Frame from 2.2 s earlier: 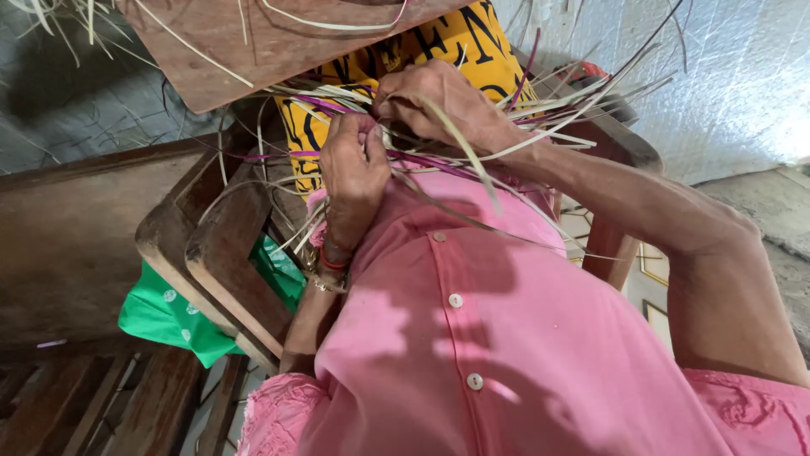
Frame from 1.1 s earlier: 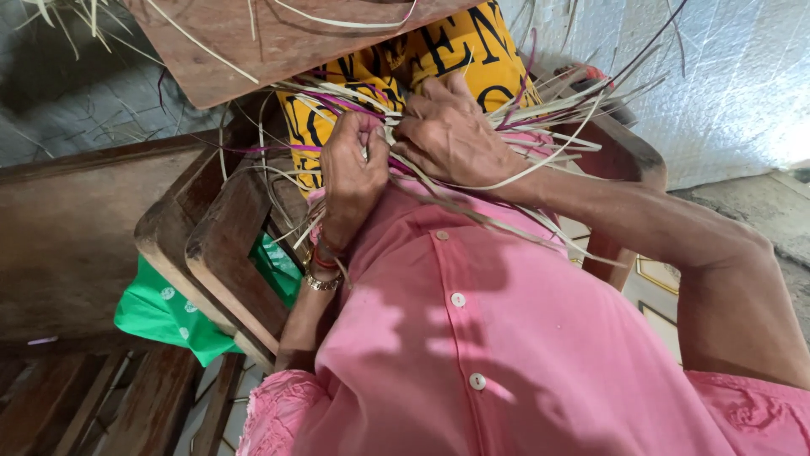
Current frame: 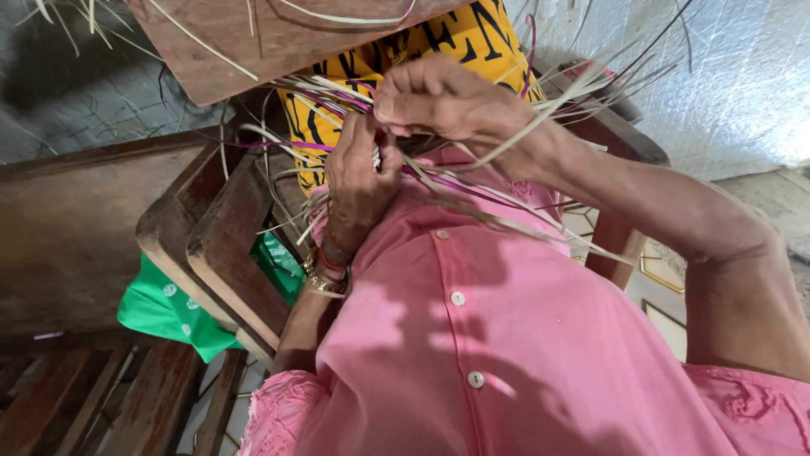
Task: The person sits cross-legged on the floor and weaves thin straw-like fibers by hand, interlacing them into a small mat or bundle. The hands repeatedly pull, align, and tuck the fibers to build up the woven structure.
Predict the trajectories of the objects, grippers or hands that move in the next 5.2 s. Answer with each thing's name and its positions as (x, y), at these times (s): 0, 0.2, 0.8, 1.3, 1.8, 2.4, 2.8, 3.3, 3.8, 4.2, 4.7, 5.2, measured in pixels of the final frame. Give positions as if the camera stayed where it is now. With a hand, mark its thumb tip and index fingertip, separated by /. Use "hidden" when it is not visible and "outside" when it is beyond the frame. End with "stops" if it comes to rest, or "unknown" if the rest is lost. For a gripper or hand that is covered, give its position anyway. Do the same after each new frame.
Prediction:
woven bundle of cream and purple straw strips: (390, 142) (394, 140) (381, 124) (385, 120) (383, 123) (377, 132) (380, 123) (382, 126) (387, 133) (387, 138) (391, 140) (400, 144)
left hand: (384, 151)/(379, 131) (384, 139)/(382, 136) (385, 133)/(384, 135) (382, 129)/(383, 129) (372, 115)/(376, 124) (234, 127)/(237, 112) (372, 113)/(355, 114) (371, 127)/(369, 131) (375, 138)/(384, 136) (374, 133)/(375, 134) (376, 133)/(379, 134) (392, 142)/(390, 141)
right hand: (371, 105)/(399, 135) (396, 49)/(391, 86) (383, 116)/(387, 108) (381, 121)/(382, 99) (385, 121)/(390, 119) (379, 119)/(389, 122) (380, 117)/(385, 120) (383, 110)/(369, 100) (396, 138)/(399, 141) (394, 139)/(408, 123) (395, 142)/(409, 138) (372, 42)/(379, 83)

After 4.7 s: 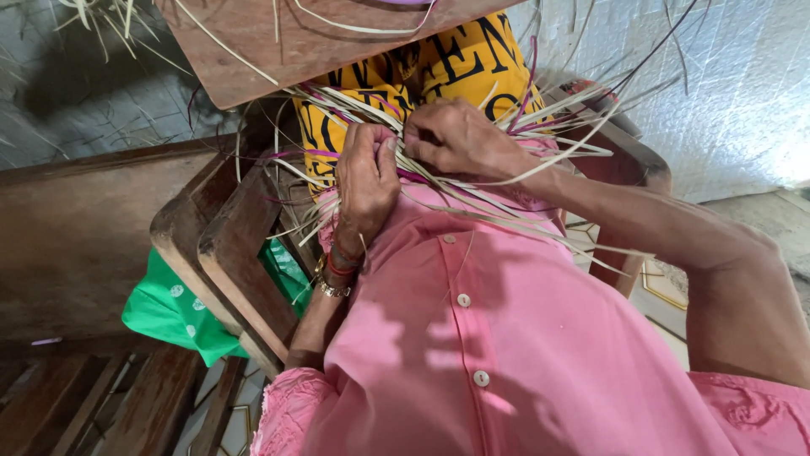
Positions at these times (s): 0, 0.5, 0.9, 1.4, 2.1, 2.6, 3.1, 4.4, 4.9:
woven bundle of cream and purple straw strips: (401, 147) (412, 147) (412, 146) (418, 146) stops
left hand: (388, 140)/(390, 141) (403, 148)/(401, 148) (406, 146)/(404, 148) (412, 145)/(412, 146) (418, 143)/(418, 143) (422, 142)/(418, 144) (423, 149)/(415, 149) (410, 133)/(405, 143) (413, 138)/(413, 142)
right hand: (405, 149)/(419, 146) (395, 45)/(398, 85) (417, 156)/(414, 167) (428, 136)/(422, 146) (429, 130)/(429, 134) (402, 185)/(399, 182) (397, 209)/(395, 209) (416, 111)/(418, 111) (429, 140)/(434, 148)

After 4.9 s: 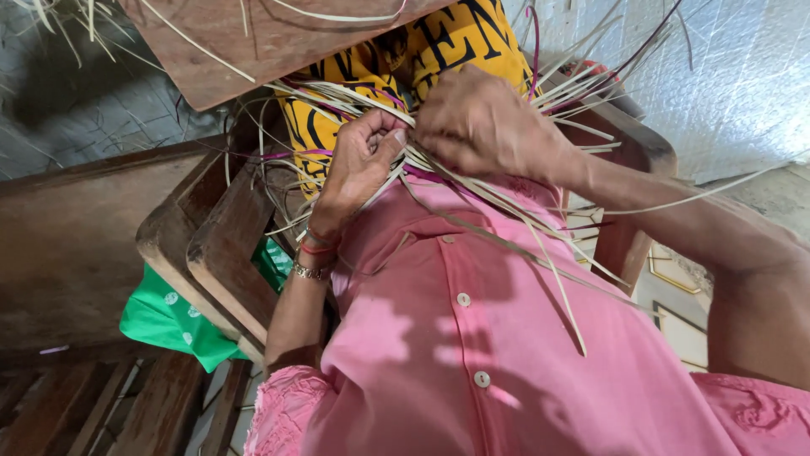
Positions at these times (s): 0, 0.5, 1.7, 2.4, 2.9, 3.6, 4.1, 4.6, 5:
woven bundle of cream and purple straw strips: (409, 142) (413, 142) (397, 142) (392, 138) (392, 137) (397, 136) (390, 136) (385, 113) (374, 107)
left hand: (404, 134)/(404, 138) (408, 132)/(406, 142) (424, 186)/(387, 76) (409, 188)/(375, 82) (406, 177)/(382, 91) (393, 166)/(382, 85) (337, 135)/(362, 93) (237, 138)/(243, 113) (275, 164)/(224, 105)
right hand: (419, 137)/(425, 144) (418, 124)/(413, 103) (420, 158)/(402, 121) (421, 137)/(428, 153) (395, 180)/(390, 71) (408, 163)/(441, 163) (439, 140)/(442, 134) (437, 96)/(426, 82) (417, 92)/(408, 72)

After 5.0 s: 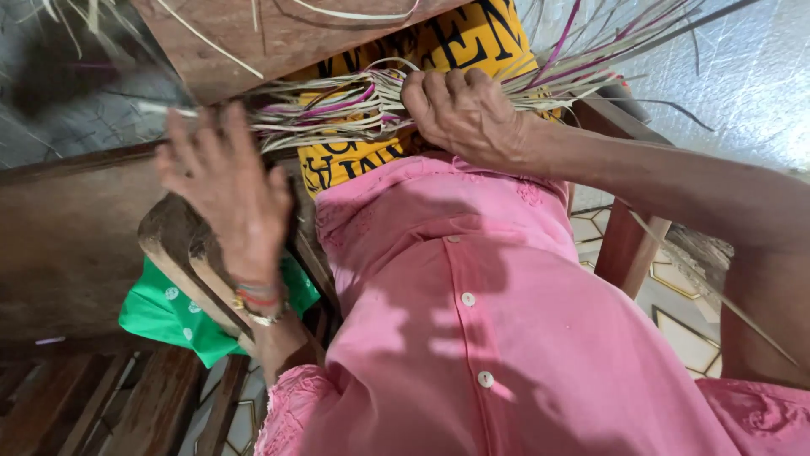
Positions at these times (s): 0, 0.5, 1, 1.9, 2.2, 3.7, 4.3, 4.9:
woven bundle of cream and purple straw strips: (385, 104) (388, 112) (389, 122) (390, 128) (392, 126) (393, 146) (383, 156) (384, 179)
left hand: (285, 160)/(233, 98) (374, 130)/(374, 124) (376, 148)/(376, 148) (368, 136)/(367, 140) (373, 128)/(376, 129) (372, 124)/(367, 120) (357, 151)/(361, 141) (348, 172)/(355, 173)
right hand: (429, 90)/(420, 69) (423, 113)/(413, 87) (417, 152)/(418, 125) (410, 145)/(423, 144) (407, 117)/(415, 105) (407, 173)/(402, 175) (404, 193)/(401, 172) (407, 194)/(408, 155)

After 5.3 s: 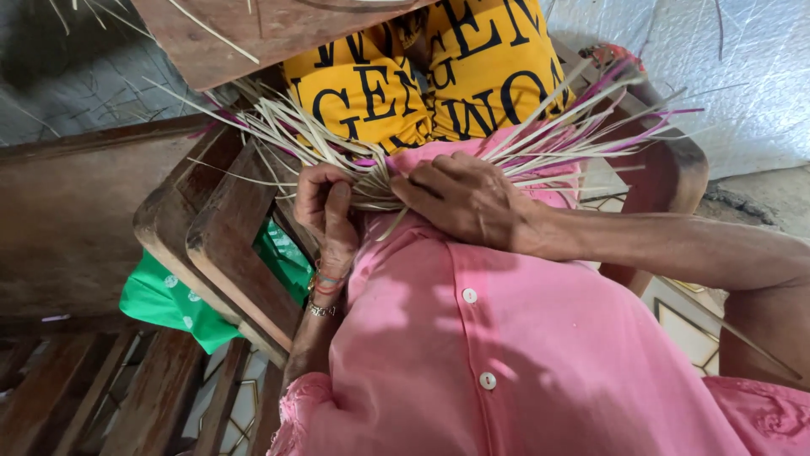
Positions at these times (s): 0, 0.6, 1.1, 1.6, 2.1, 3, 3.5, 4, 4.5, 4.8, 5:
woven bundle of cream and purple straw strips: (375, 182) (361, 196) (353, 184) (388, 126) (386, 116) (392, 111) (414, 95) (434, 93) (440, 97) (427, 86) (426, 83)
left hand: (339, 180)/(345, 178) (335, 178)/(335, 195) (325, 161)/(322, 178) (322, 118)/(321, 84) unknown
right hand: (408, 200)/(388, 181) (382, 227)/(366, 216) (377, 208)/(360, 198) (453, 124)/(419, 112) (450, 121)/(442, 120) (404, 114)/(402, 111) (431, 123)/(431, 126) (421, 46)/(424, 58) outside (436, 93)/(425, 87) (416, 165)/(398, 133)

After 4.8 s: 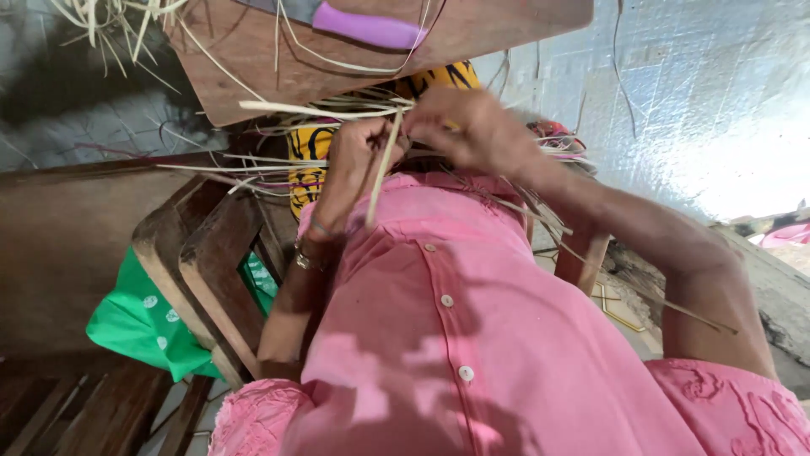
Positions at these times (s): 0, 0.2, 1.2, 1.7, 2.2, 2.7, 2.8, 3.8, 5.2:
woven bundle of cream and purple straw strips: (405, 129) (404, 129) (410, 124) (426, 130) (423, 130) (413, 127) (412, 127) (415, 126) (413, 132)
left hand: (401, 149)/(403, 151) (407, 137)/(402, 138) (399, 131)/(407, 131) (412, 120)/(416, 126) (407, 119)/(404, 124) (413, 122)/(410, 129) (413, 122)/(409, 127) (414, 120)/(415, 129) (411, 126)/(414, 121)
right hand: (412, 130)/(404, 126) (396, 184)/(382, 161) (394, 170)/(397, 151) (457, 165)/(454, 158) (571, 74)/(570, 88) (421, 115)/(422, 113) (418, 116)/(417, 113) (405, 178)/(405, 168) (407, 126)/(406, 111)

